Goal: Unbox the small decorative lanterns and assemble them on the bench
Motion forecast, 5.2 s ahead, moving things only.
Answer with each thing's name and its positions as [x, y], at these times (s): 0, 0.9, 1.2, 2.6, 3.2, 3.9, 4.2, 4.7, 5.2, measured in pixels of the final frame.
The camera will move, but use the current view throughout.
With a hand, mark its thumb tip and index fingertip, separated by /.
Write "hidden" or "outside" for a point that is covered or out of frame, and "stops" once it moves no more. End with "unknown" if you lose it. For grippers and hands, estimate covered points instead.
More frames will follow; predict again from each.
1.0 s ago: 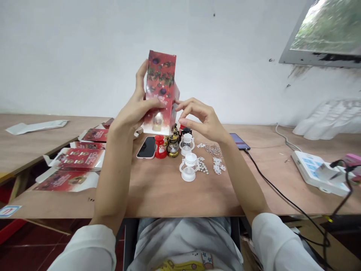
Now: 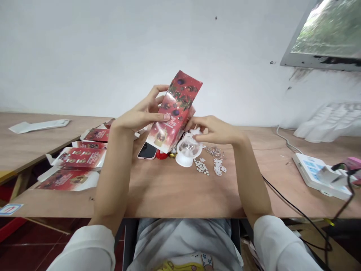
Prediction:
red printed cardboard lantern box: [172, 119] [179, 129] [182, 126] [196, 149] [193, 147] [190, 140] [191, 138] [189, 140] [189, 141]
white mini lantern: [188, 149] [206, 146] [205, 143] [223, 113] [209, 122] [205, 121] [205, 119] [208, 113] [204, 117]
left hand: [172, 120]/[175, 92] [176, 116]/[187, 105] [184, 117]/[188, 93] [198, 148]/[198, 123] [197, 144]/[194, 120] [194, 139]/[199, 119] stops
right hand: [196, 139]/[188, 135] [204, 132]/[197, 113] [202, 129]/[202, 124] [232, 91]/[223, 90] [204, 105]/[206, 104] [205, 114]/[207, 102] [206, 114]/[209, 106] [215, 104]/[213, 96] [215, 107]/[208, 112]

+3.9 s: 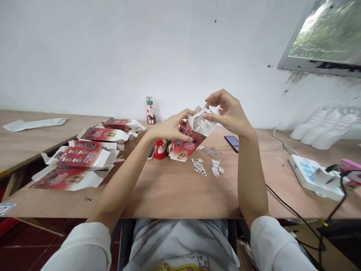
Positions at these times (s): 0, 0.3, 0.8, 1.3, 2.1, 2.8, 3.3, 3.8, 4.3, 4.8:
red printed cardboard lantern box: [188, 140] [189, 138] [187, 141] [187, 141] [189, 138] [189, 137] [192, 135] [190, 137] [191, 141] [194, 135]
white mini lantern: [203, 122] [203, 120] [206, 114] [201, 118] [198, 117] [195, 120] hidden hidden hidden hidden
left hand: [192, 140]/[198, 120] [191, 139]/[194, 121] [190, 139]/[195, 120] [190, 139]/[196, 118] [191, 137]/[197, 111] [193, 138]/[198, 112] [193, 132]/[200, 101] [191, 135]/[203, 105] [191, 139]/[204, 121] [194, 128]/[197, 119]
right hand: [203, 115]/[205, 103] [204, 115]/[207, 107] [213, 105]/[211, 98] [213, 108]/[206, 113] [196, 123]/[196, 104] [195, 125]/[196, 115] [210, 104]/[204, 102] [196, 115]/[194, 101] [199, 107]/[193, 106] [198, 111]/[190, 110]

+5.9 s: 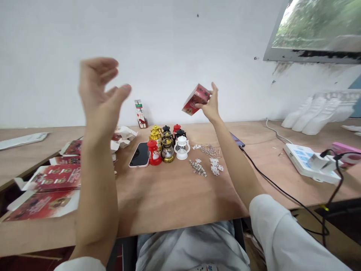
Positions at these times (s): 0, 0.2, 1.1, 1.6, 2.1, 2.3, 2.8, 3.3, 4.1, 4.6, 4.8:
red printed cardboard lantern box: [197, 99] [183, 112] [176, 122] stops
black and antique gold mini lantern: [168, 150] [168, 150] [168, 150] [169, 148] [199, 150] [205, 144] [204, 150] [200, 153] stops
left hand: [138, 91]/[116, 64] [100, 80]/[87, 50] [177, 140]/[177, 132] [173, 148]/[171, 141] [191, 152]/[181, 150] [196, 161]/[190, 153] [196, 170]/[197, 169] [194, 171]/[195, 173] [196, 172]/[197, 172] [193, 175]/[192, 175] [194, 176]/[192, 177]
right hand: [193, 104]/[205, 83] [183, 115]/[186, 102] [210, 132]/[208, 128] [196, 154]/[192, 151] [191, 159]/[187, 148] [198, 146]/[198, 140] [192, 157]/[196, 149] [190, 162]/[194, 151] [192, 160]/[196, 149] stops

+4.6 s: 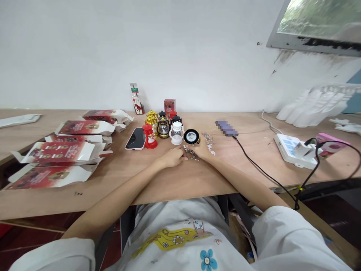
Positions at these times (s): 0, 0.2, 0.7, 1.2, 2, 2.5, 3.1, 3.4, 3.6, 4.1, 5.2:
black and antique gold mini lantern: [191, 137] [191, 137] [189, 138] [186, 142] [190, 137] [190, 137] [186, 142] [190, 136] [194, 133] [191, 136] [190, 138]
left hand: [186, 159]/[184, 160] [186, 160]/[185, 161] [185, 142]/[185, 142] [184, 141]/[184, 141] [188, 152]/[188, 153] [189, 146]/[187, 146] [185, 139]/[184, 140] [179, 134]/[178, 136] [186, 146]/[185, 147] [186, 147]/[185, 150] [178, 135]/[179, 136]
right hand: [185, 145]/[189, 135] [186, 145]/[189, 135] [189, 144]/[187, 134] [188, 147]/[183, 137] [188, 142]/[190, 134] [191, 144]/[188, 135] [186, 150]/[181, 138] [190, 144]/[188, 133] [192, 141]/[192, 130] [189, 142]/[190, 132] [191, 144]/[188, 135]

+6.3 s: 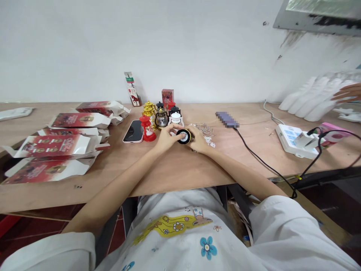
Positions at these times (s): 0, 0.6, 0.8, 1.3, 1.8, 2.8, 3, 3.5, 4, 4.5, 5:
black and antique gold mini lantern: [184, 136] [185, 132] [179, 128] [173, 125] [176, 131] [180, 134] stops
left hand: [185, 135]/[183, 130] [192, 143]/[188, 125] [188, 136]/[181, 122] [180, 130]/[173, 120] [183, 135]/[178, 126] [183, 139]/[184, 129] stops
right hand: [186, 141]/[181, 132] [183, 140]/[184, 124] [187, 137]/[185, 122] [202, 128]/[202, 127] [203, 131]/[202, 132] [208, 119]/[208, 120] [206, 122]/[206, 125] [208, 118]/[209, 122] [211, 118]/[210, 121] stops

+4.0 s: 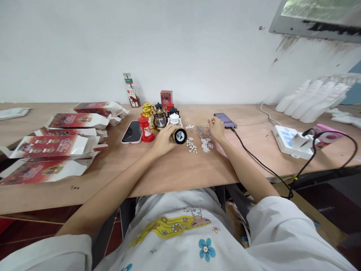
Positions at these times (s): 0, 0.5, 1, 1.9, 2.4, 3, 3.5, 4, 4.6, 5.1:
small white battery cover: hidden hidden hidden hidden hidden hidden hidden [192, 124] [181, 132] [179, 134]
left hand: [180, 140]/[183, 131] [180, 141]/[183, 131] [180, 141]/[183, 132] [179, 141]/[184, 132] [180, 140]/[183, 131] [183, 136]/[177, 125] [183, 137]/[179, 126] stops

